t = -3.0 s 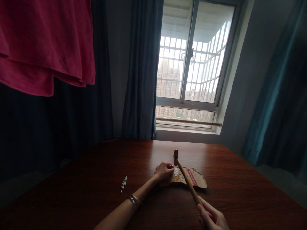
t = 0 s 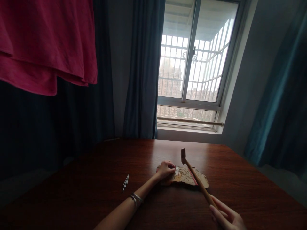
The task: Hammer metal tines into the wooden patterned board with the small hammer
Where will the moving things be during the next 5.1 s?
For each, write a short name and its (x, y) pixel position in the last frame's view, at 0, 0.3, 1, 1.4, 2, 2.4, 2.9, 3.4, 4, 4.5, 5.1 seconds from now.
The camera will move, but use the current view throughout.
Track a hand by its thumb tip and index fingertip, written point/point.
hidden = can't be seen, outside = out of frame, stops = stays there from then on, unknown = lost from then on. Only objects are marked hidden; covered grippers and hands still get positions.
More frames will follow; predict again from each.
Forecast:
left hand: (175, 169)/(176, 170) (175, 169)/(176, 170) (174, 169)/(175, 170) (174, 169)/(175, 170) (174, 169)/(175, 170) (174, 169)/(174, 170) (169, 166)/(173, 156) (127, 176)/(127, 173) (127, 173)/(127, 173) (127, 175)/(128, 174) (124, 178)/(125, 175)

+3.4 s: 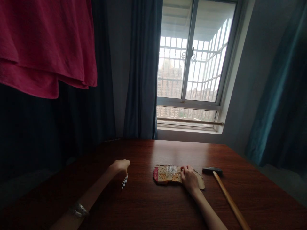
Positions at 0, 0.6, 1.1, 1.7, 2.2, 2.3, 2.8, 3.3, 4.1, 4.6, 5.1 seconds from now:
thin metal tine: hidden hidden hidden hidden (131, 172) (137, 170) (168, 172) (171, 171) (179, 161) (175, 166) (174, 168)
left hand: (126, 176)/(126, 172) (126, 173)/(126, 172) (126, 175)/(128, 174) (123, 178)/(124, 174) (131, 170)/(131, 170) (137, 169)/(137, 170) (166, 171)/(168, 172) (169, 175)/(172, 173) (163, 167)/(165, 158) (173, 169)/(175, 165) (173, 169)/(175, 167)
right hand: (184, 171)/(182, 171) (184, 171)/(182, 170) (184, 171)/(182, 170) (184, 171)/(182, 170) (184, 171)/(182, 170) (184, 171)/(182, 169) (174, 173)/(172, 174) (173, 170)/(170, 171) (179, 162)/(178, 161) (177, 165)/(175, 165) (176, 167)/(174, 167)

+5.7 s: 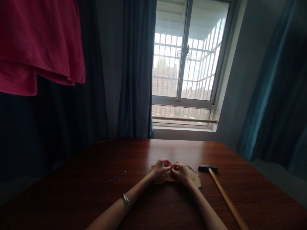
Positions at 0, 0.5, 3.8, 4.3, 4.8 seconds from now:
small wooden-handled hammer: (221, 190) (221, 190) hidden hidden (186, 181)

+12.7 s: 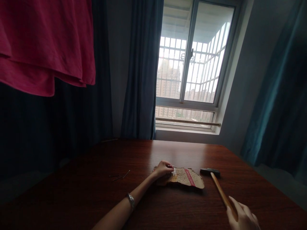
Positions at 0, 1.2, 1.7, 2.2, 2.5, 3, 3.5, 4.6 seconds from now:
thin metal tine: (126, 174) (126, 174) (134, 168) (140, 162) (144, 159) (173, 164) (180, 167) (180, 165)
left hand: (173, 170)/(174, 170) (147, 158)/(146, 157) (139, 168)/(135, 163) unknown
right hand: (231, 206)/(230, 198) (186, 172)/(182, 169) (185, 171)/(182, 170) (185, 171)/(182, 170) (186, 168)/(183, 165) (178, 167)/(174, 168) (180, 166)/(180, 169) (180, 166)/(179, 166)

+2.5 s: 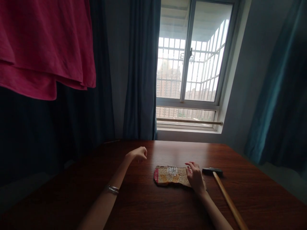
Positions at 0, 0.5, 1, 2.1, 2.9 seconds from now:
thin metal tine: (146, 159) (174, 164) (181, 167) (181, 165) (178, 168)
left hand: (147, 160)/(145, 160) (171, 160)/(171, 162) (180, 171)/(180, 171) (174, 162)/(175, 163) (178, 169)/(177, 166)
right hand: (188, 168)/(184, 165) (179, 167)/(176, 168) (182, 166)/(181, 168) (181, 166)/(180, 166) (178, 169)/(177, 169)

